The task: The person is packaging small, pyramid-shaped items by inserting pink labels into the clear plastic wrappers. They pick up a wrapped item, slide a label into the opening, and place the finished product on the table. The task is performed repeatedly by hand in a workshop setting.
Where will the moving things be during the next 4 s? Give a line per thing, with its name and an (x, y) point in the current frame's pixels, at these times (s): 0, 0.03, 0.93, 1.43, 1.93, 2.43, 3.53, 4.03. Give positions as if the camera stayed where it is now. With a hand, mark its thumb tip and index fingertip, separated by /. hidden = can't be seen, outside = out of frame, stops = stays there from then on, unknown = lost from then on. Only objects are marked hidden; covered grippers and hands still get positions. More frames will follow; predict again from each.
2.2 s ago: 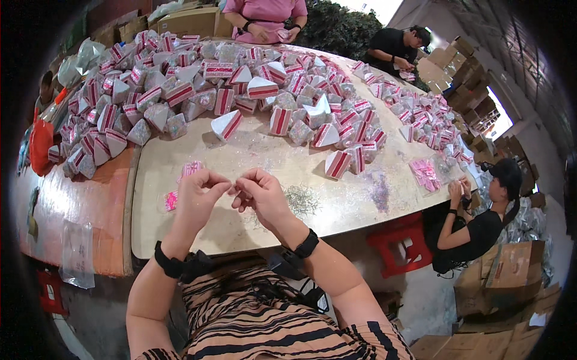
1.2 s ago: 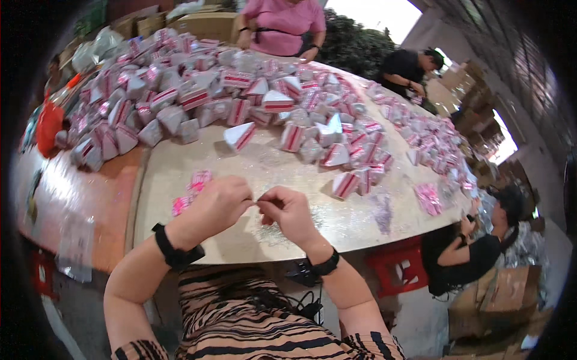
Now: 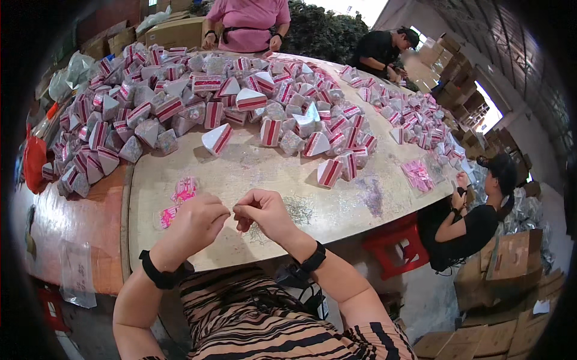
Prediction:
pink-striped cake slice ornament: (216, 139) (216, 139) (224, 136) (234, 131) (234, 173) (233, 175) (230, 177) (231, 172)
thin metal hook: (232, 212) (232, 212) (268, 191) (284, 188) (262, 175) (250, 176) (252, 185) (251, 188)
left hand: (224, 220)/(224, 216) (224, 220)/(224, 217) (222, 140)/(217, 116) (233, 136)/(229, 128) (227, 161)/(241, 166) (232, 164)/(239, 161) (242, 169)/(240, 163) (242, 178)/(230, 160)
right hand: (236, 207)/(239, 211) (237, 207)/(239, 211) (273, 197)/(274, 192) (289, 194)/(291, 191) (269, 180)/(269, 177) (257, 179)/(258, 178) (259, 188)/(259, 187) (257, 192)/(258, 189)

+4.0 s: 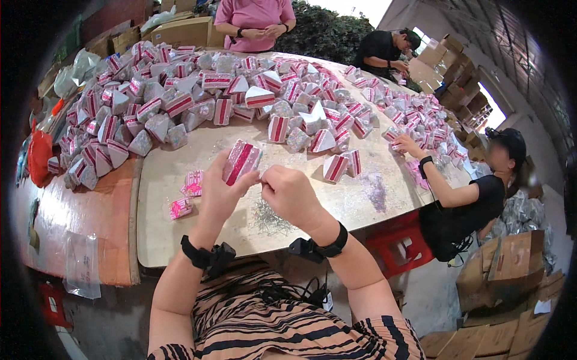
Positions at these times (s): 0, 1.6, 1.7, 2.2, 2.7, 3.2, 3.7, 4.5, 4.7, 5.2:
pink-striped cake slice ornament: (242, 163) (300, 171) (407, 97) hidden hidden hidden hidden hidden hidden hidden
pink paper label: hidden (305, 203) (411, 117) hidden hidden hidden hidden hidden hidden hidden
pink paper label: (193, 183) (193, 183) (193, 183) (193, 183) (193, 183) (193, 183) (193, 183) (205, 179) (204, 180) (257, 193)
thin metal hook: hidden hidden hidden hidden hidden hidden hidden (320, 201) (273, 195) (273, 198)
left hand: (252, 170)/(240, 153) (202, 201)/(200, 185) (202, 203)/(201, 188) (198, 213)/(194, 202) (201, 214)/(196, 204) (207, 218)/(203, 210) (207, 218)/(204, 209) (201, 181)/(197, 171) (196, 178)/(197, 163) (246, 183)/(248, 178)
right hand: (266, 183)/(267, 181) (332, 162)/(314, 175) (426, 131)/(415, 130) (319, 225)/(321, 213) (312, 244)/(315, 226) (314, 244)/(318, 227) (316, 244)/(324, 225) (324, 205)/(326, 202) (280, 198)/(279, 195) (278, 202)/(276, 200)

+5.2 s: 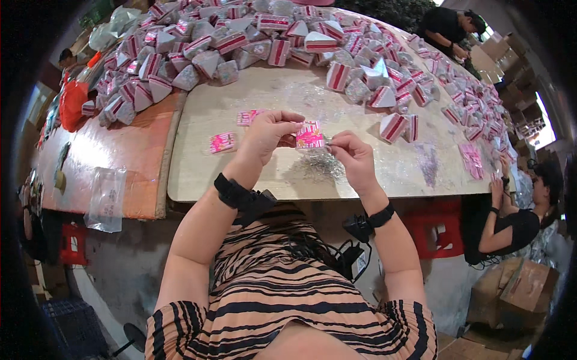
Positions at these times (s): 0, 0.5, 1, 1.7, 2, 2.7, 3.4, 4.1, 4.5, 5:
pink-striped cake slice ornament: hidden hidden hidden hidden hidden hidden hidden (271, 111) (287, 106) (269, 113)
pink paper label: (310, 136) (320, 150) (331, 166) (326, 161) (324, 156) hidden hidden hidden hidden hidden
thin metal hook: (326, 144) (352, 139) (337, 145) (325, 145) (320, 141) (308, 137) (359, 151) (352, 149) (307, 129) (297, 122)
left hand: (300, 124)/(302, 120) (343, 139)/(344, 130) (333, 151)/(332, 145) (320, 150)/(313, 146) (314, 146)/(308, 143) (304, 145)/(299, 141) (232, 58)/(217, 48) (271, 118)/(270, 102) (269, 95)/(284, 94) (252, 101)/(278, 110)
right hand: (330, 150)/(330, 147) (359, 144)/(358, 141) (344, 146)/(339, 148) (329, 153)/(326, 149) (323, 148)/(322, 149) (314, 144)/(316, 143) (365, 154)/(366, 154) (355, 153)/(357, 155) (311, 134)/(314, 133) (303, 128)/(306, 129)

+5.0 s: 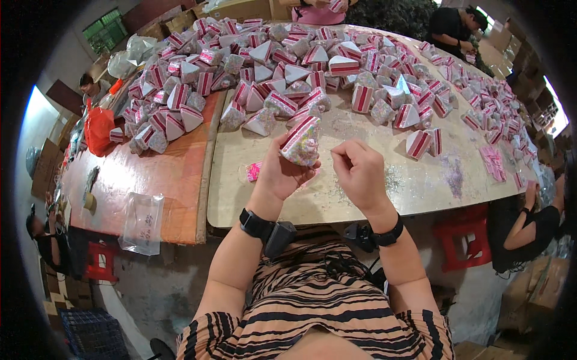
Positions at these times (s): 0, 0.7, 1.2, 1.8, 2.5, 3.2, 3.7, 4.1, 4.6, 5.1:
pink-striped cake slice ornament: (302, 141) (302, 143) (302, 142) (304, 143) (302, 146) (288, 158) hidden hidden hidden hidden
thin metal hook: (330, 150) (318, 154) (320, 156) (322, 156) (317, 164) hidden hidden hidden hidden hidden
left hand: (284, 131)/(309, 138) (284, 133)/(308, 136) (284, 132)/(302, 135) (287, 132)/(304, 136) (282, 135)/(303, 136) (262, 145)/(286, 151) (283, 176)/(280, 166) (294, 186)/(291, 174) (302, 190)/(298, 180) (290, 186)/(283, 173)
right hand: (336, 156)/(339, 156) (328, 156)/(328, 156) (329, 158)/(329, 158) (329, 159)/(331, 157) (324, 165)/(326, 166) (303, 175)/(307, 177) (476, 124)/(477, 119) (396, 221)/(399, 208) (396, 217)/(402, 201) (410, 220)/(410, 214)

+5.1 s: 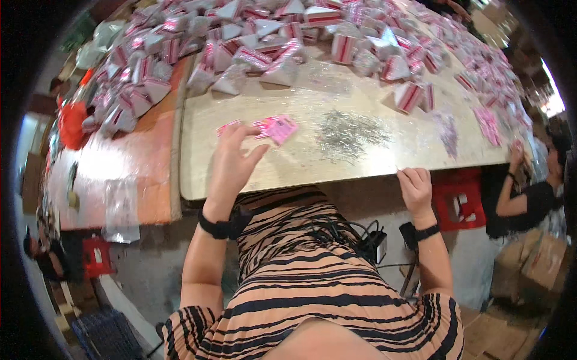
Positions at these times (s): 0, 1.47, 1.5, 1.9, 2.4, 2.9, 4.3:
thin metal hook: (398, 170) (283, 123) (283, 123) (273, 128) (278, 118) (271, 121) hidden
left hand: (264, 146)/(256, 133) (263, 138)/(260, 133) (263, 139)/(260, 133) (265, 132)/(262, 129) (267, 123)/(265, 123) (261, 133)/(264, 124) (268, 134)/(270, 136)
right hand: (401, 178)/(401, 172) (289, 123)/(289, 123) (289, 123)/(289, 122) (278, 125)/(278, 128) (288, 111)/(285, 114) (281, 118)/(277, 121) (283, 144)/(279, 136)

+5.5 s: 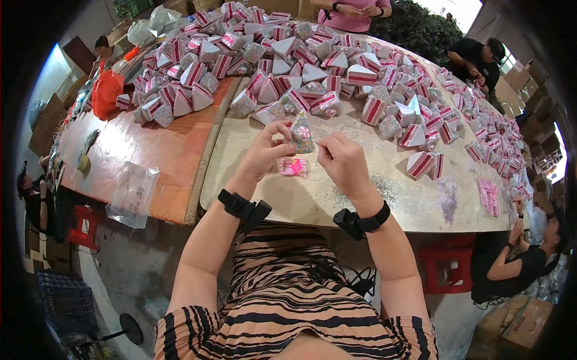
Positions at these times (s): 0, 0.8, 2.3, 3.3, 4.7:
pink-striped cake slice ornament: (301, 133) (302, 140) (305, 145) (474, 94) hidden
left hand: (295, 148)/(288, 139) (296, 157)/(293, 146) (297, 159)/(299, 151) (273, 155)/(275, 139) (330, 185)/(333, 180)
right hand: (321, 149)/(325, 148) (318, 153)/(320, 150) (321, 150)/(322, 154) (490, 133)/(476, 127) (390, 234)/(390, 230)

